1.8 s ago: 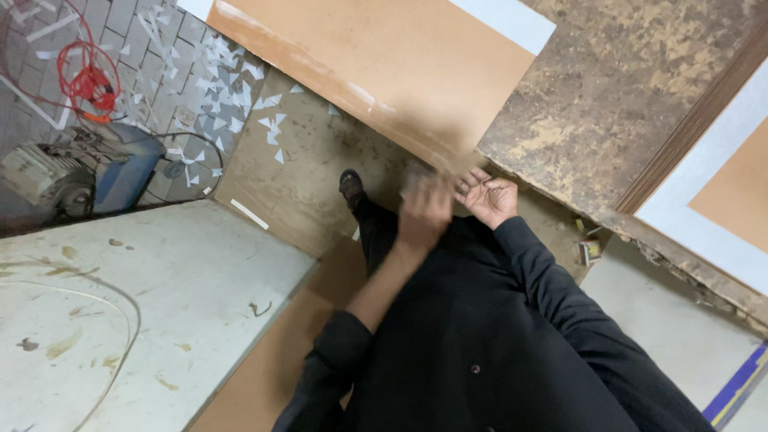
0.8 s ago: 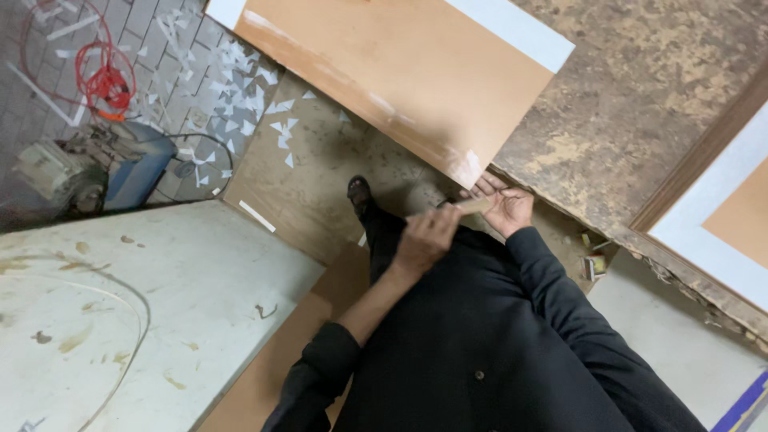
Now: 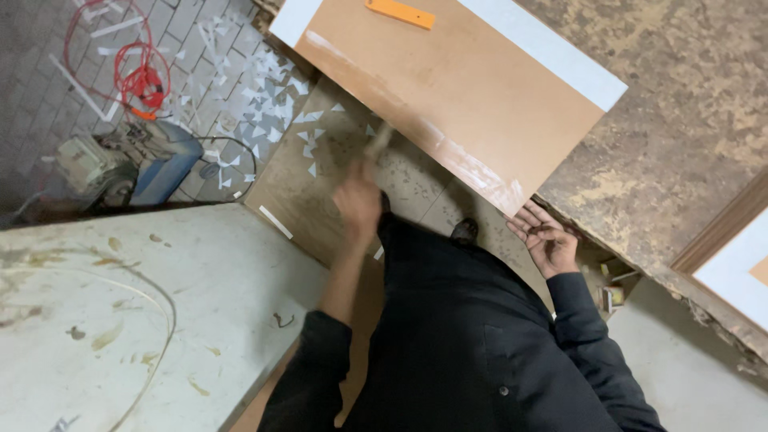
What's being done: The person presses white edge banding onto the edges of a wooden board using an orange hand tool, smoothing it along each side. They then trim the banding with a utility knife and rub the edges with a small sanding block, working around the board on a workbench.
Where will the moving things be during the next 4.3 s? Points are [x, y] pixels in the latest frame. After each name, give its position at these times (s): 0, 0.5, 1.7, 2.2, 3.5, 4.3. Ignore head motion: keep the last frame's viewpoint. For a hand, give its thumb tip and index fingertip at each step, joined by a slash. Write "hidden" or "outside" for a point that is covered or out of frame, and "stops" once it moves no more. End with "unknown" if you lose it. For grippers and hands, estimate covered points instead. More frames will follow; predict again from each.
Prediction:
brown board with white border: [450, 72] [447, 73] [452, 55] stops
flat wooden glue spreader: [376, 146] [445, 183] [422, 108] outside stops
left hand: [362, 169]/[362, 142] [438, 196]/[443, 174] [400, 130]/[401, 117] outside unknown
right hand: [544, 234]/[521, 199] [543, 239]/[520, 201] [553, 236]/[525, 205] [553, 246]/[553, 230] outside [730, 92]/[711, 97]

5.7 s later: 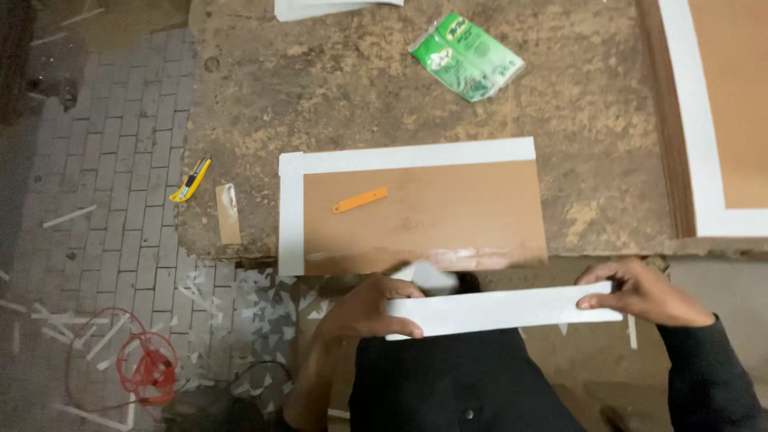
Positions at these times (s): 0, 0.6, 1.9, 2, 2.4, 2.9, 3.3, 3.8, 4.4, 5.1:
white edge banding strip: [504, 310] [411, 274] [420, 266] [421, 265] [425, 265] [428, 265] [429, 265] [427, 265] [414, 267] [411, 267]
left hand: [416, 338]/[421, 318] [282, 279]/[284, 271] [296, 265]/[283, 261] [296, 265]/[285, 261] [297, 268]/[288, 263] [296, 269]/[290, 263] [298, 270]/[289, 259] [298, 267]/[288, 256] [289, 267]/[274, 258] [284, 268]/[269, 260]
right hand: [581, 302]/[582, 295] [553, 272]/[565, 268] [560, 261]/[578, 258] [559, 260]/[576, 256] [558, 255]/[579, 252] [559, 258]/[577, 255] [558, 258]/[581, 252] [557, 256]/[576, 253] [558, 260]/[571, 255] [549, 268]/[546, 251]

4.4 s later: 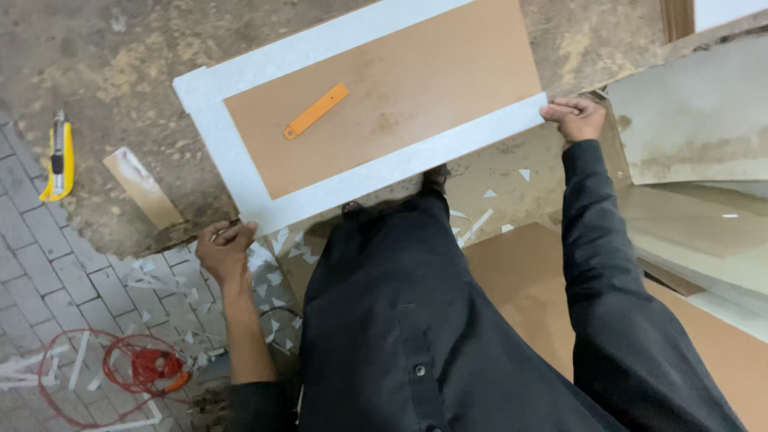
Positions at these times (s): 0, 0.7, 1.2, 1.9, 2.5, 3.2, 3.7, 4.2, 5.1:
brown board with white border: [366, 102] [366, 102] [366, 102] [366, 102] [366, 102] [366, 102] [366, 102] [366, 102] [390, 81]
flat orange hand tool: [316, 110] [316, 110] [316, 110] [316, 110] [323, 100] [360, 166] [350, 178] [373, 161] [299, 260]
left hand: [251, 218]/[226, 214] [245, 222]/[221, 219] [243, 222]/[220, 220] [260, 211]/[236, 207] [329, 110]/[313, 90] [359, 179]/[346, 149] [356, 182]/[339, 159] [377, 178]/[357, 147] [312, 267]/[301, 258]
right hand: [540, 103]/[552, 93] [534, 115]/[530, 96] [471, 156]/[492, 113] [334, 240]/[334, 185] [459, 146]/[476, 129] [526, 89]/[529, 93] [526, 87]/[528, 92] [528, 94]/[524, 98] [510, 48]/[491, 42]

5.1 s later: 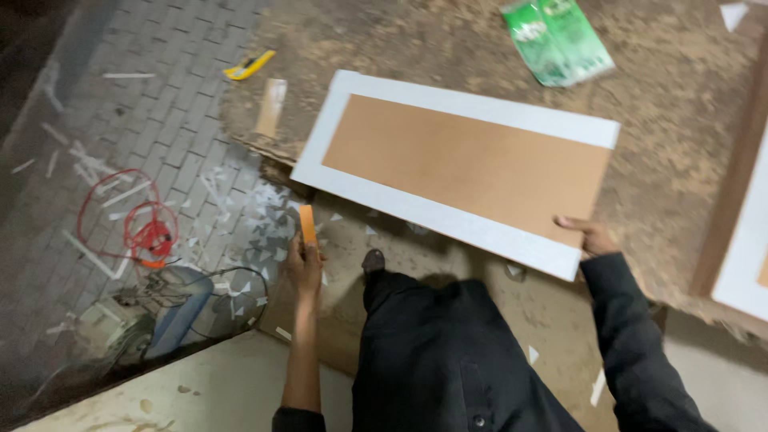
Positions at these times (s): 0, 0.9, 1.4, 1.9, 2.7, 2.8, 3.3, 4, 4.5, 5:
brown board with white border: [456, 168] [418, 104] [397, 121] stops
flat wooden glue spreader: [271, 108] [271, 108] [285, 110] [280, 207] [352, 214] [357, 236] [333, 191] [367, 189] [363, 203] [356, 203]
flat orange hand tool: [307, 230] [240, 108] [235, 112] stops
white edge banding strip: [428, 216] [370, 101] [352, 107] stops
green glue pouch: [557, 41] [557, 41] [557, 41] [557, 31] [415, 100] [393, 103] [358, 152] stops
left hand: [309, 239]/[309, 230] [275, 110]/[259, 91] [296, 128]/[286, 115] [288, 221]/[284, 201] [356, 233]/[369, 215] [357, 252]/[368, 233] [320, 205]/[339, 192] [356, 192]/[377, 191] [348, 207]/[368, 203] [338, 210]/[358, 204]
right hand: [558, 215]/[552, 205] [388, 193]/[383, 191] [347, 212]/[340, 227] [566, 78]/[599, 61] [419, 151]/[414, 133] [398, 151]/[400, 148] [382, 188]/[388, 179] [376, 183]/[372, 159] [379, 177]/[384, 172] [378, 169]/[384, 166]

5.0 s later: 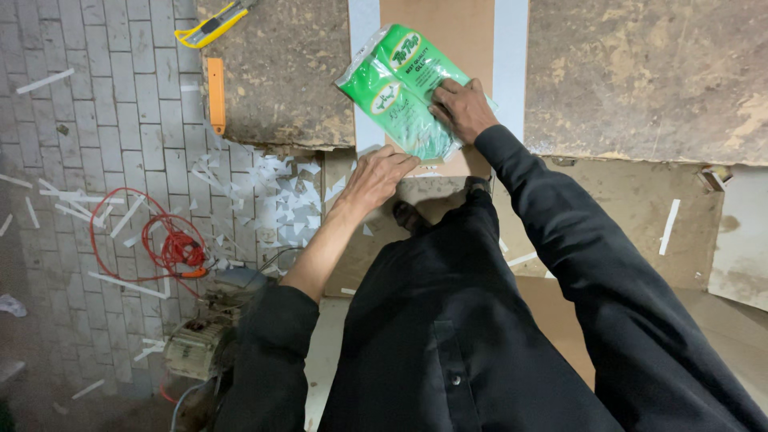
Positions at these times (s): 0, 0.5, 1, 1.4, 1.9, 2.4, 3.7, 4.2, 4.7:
flat wooden glue spreader: [422, 162] [416, 172] [371, 187] [338, 250] [384, 201] [426, 174] [387, 169] [437, 170] [386, 165]
green glue pouch: [404, 91] [406, 88] [446, 31] outside outside hidden hidden hidden hidden
left hand: [395, 175]/[417, 159] [387, 184]/[407, 168] [366, 211]/[376, 184] [343, 250]/[331, 240] [397, 222]/[383, 207] [427, 201]/[416, 184] [405, 195]/[391, 177] [428, 189]/[415, 171] [407, 190]/[394, 174]
right hand: [426, 106]/[432, 98] [424, 99]/[429, 90] [478, 28]/[486, 22] outside [528, 94]/[517, 41] [505, 123]/[498, 55] stops

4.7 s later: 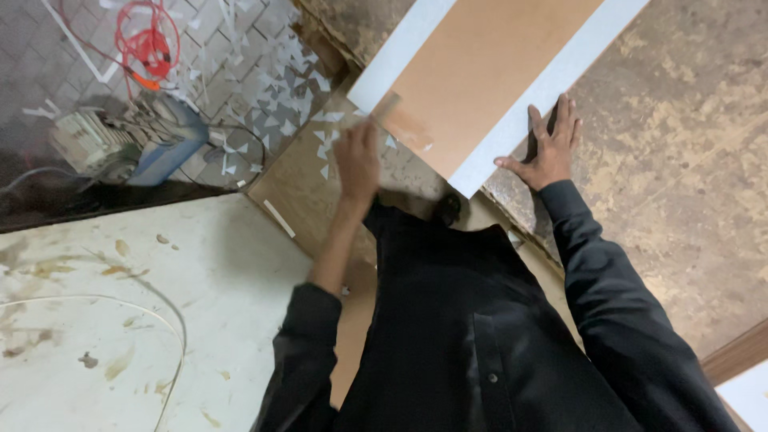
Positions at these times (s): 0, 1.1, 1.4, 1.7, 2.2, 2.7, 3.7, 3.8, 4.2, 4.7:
brown board with white border: [492, 60] [492, 60] [492, 60] [492, 60] [492, 60] [492, 60] [492, 60] [492, 60] [530, 9] [592, 63]
flat wooden glue spreader: [379, 113] [372, 147] [400, 167] [406, 138] [421, 180] [422, 180] [407, 166] [375, 156] [392, 159] [329, 78]
white edge banding strip: [409, 40] [409, 40] [409, 40] [409, 40] [409, 40] [409, 40] [409, 40] [409, 40] outside outside
left hand: [379, 147]/[379, 126] [371, 181]/[369, 157] [386, 194]/[390, 181] [394, 172]/[397, 152] [407, 200]/[420, 178] [400, 184]/[419, 170] [377, 172]/[388, 164] [367, 165]/[371, 152] [386, 157]/[393, 143] [318, 77]/[341, 50]
right hand: [493, 164]/[532, 106] [493, 162]/[531, 106] [492, 162]/[530, 107] [489, 165]/[528, 108] [488, 166]/[527, 108] [489, 168]/[527, 109] [487, 162]/[529, 111] [495, 142]/[543, 103] [547, 67]/[546, 60] [512, 149]/[543, 139]

